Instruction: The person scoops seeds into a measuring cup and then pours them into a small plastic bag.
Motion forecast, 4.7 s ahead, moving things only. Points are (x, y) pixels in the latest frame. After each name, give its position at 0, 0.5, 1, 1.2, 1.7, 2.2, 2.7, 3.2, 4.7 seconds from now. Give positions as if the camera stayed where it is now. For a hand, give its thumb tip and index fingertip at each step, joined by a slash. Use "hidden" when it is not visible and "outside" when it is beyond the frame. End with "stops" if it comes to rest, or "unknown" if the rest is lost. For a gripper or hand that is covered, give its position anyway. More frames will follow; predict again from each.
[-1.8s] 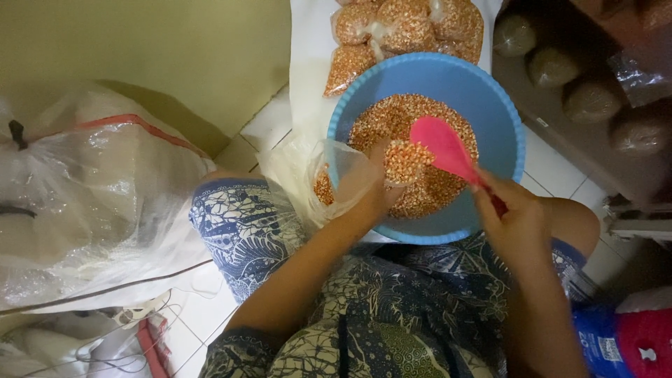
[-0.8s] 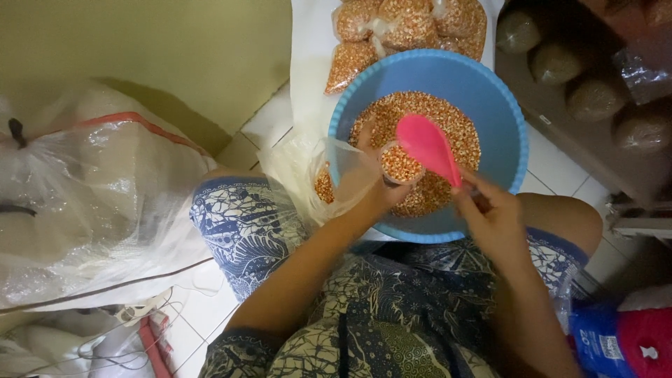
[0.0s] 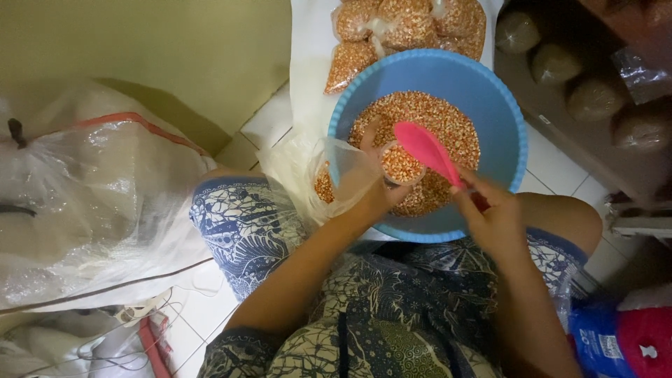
pink plastic scoop: (429, 151) (440, 140) (372, 143) stops
clear plastic measuring cup: (401, 164) (400, 161) (445, 197) (455, 197) (359, 172) (357, 168) (359, 170) (360, 168) (365, 168)
small open clear plastic bag: (339, 180) (339, 180) (339, 180) (339, 180) (326, 178) stops
left hand: (408, 182)/(381, 124) (415, 183)/(381, 116) (448, 236)/(417, 148) (438, 254)/(417, 176) (320, 184)/(329, 158) (330, 198)/(324, 146) (327, 196)/(329, 148) (324, 196)/(328, 145) (329, 192)/(326, 146)
right hand: (447, 192)/(452, 169) (471, 178)/(468, 163) (439, 235)/(455, 175) (431, 231)/(447, 174) (348, 210)/(366, 140) (347, 201)/(366, 135) (355, 202)/(379, 146) (357, 201)/(383, 145) (364, 202)/(386, 142)

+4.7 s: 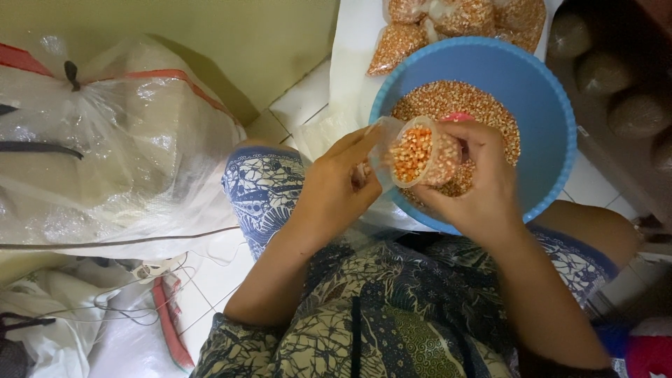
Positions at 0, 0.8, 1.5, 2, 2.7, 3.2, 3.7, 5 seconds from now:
clear plastic measuring cup: (423, 153) (423, 154) (424, 154) (423, 154) (421, 155) (420, 157) (418, 156) (407, 156)
right hand: (415, 189)/(451, 129) (413, 187)/(439, 131) (410, 186)/(435, 132) (410, 189)/(452, 121) (405, 187)/(435, 129) (403, 186)/(425, 131) (402, 189)/(432, 125) (401, 189)/(416, 132)

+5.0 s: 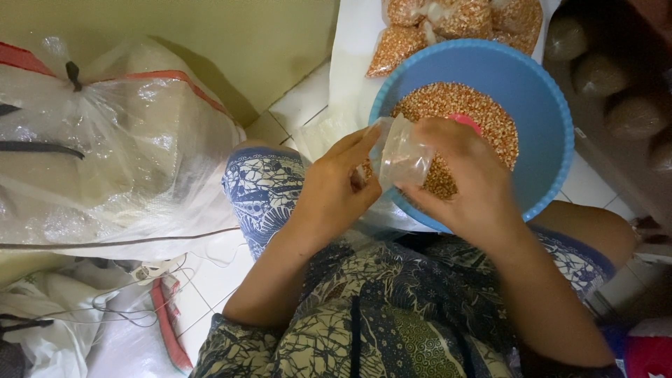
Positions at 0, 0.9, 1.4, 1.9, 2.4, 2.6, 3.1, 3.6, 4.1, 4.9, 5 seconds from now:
pink plastic scoop: (466, 124) (466, 124) (481, 137) (484, 148) (529, 134) (527, 134) (507, 133) (482, 139) (529, 133) (479, 172) (468, 168)
clear plastic measuring cup: (406, 155) (524, 157) (448, 162) (447, 169) (444, 159) stops
left hand: (379, 181)/(383, 125) (499, 256)/(462, 145) (461, 196)/(449, 150) (451, 196)/(444, 146) (442, 185)/(443, 133) (444, 163)/(433, 134) (456, 181)/(435, 131) (451, 184)/(437, 144) (456, 182)/(442, 143) (443, 185)/(436, 135) (444, 184)/(436, 137)
right hand: (401, 187)/(416, 131) (490, 185)/(557, 139) (489, 183)/(486, 185) (492, 181)/(488, 187) (546, 182)/(550, 162) (537, 184)/(540, 164) (519, 180)/(524, 157) (484, 163)/(483, 167) (543, 185)/(544, 161) (490, 193)/(487, 203) (472, 184)/(472, 192)

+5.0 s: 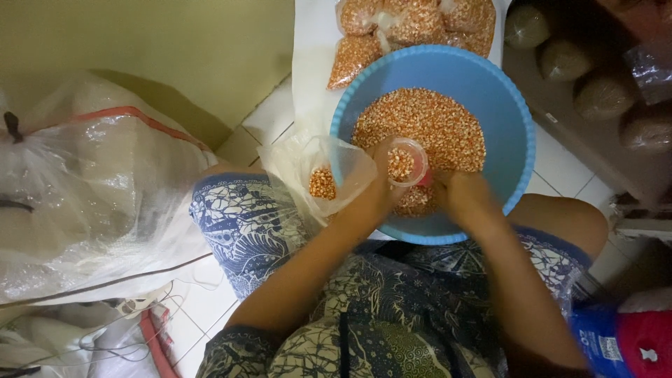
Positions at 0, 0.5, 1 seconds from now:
pink plastic scoop: (423, 174) (472, 141) (452, 143)
left hand: (408, 188)/(394, 142) (408, 187)/(395, 140) (421, 181)/(400, 138)
right hand: (436, 184)/(438, 192) (506, 178)/(506, 157) (487, 181)/(488, 156)

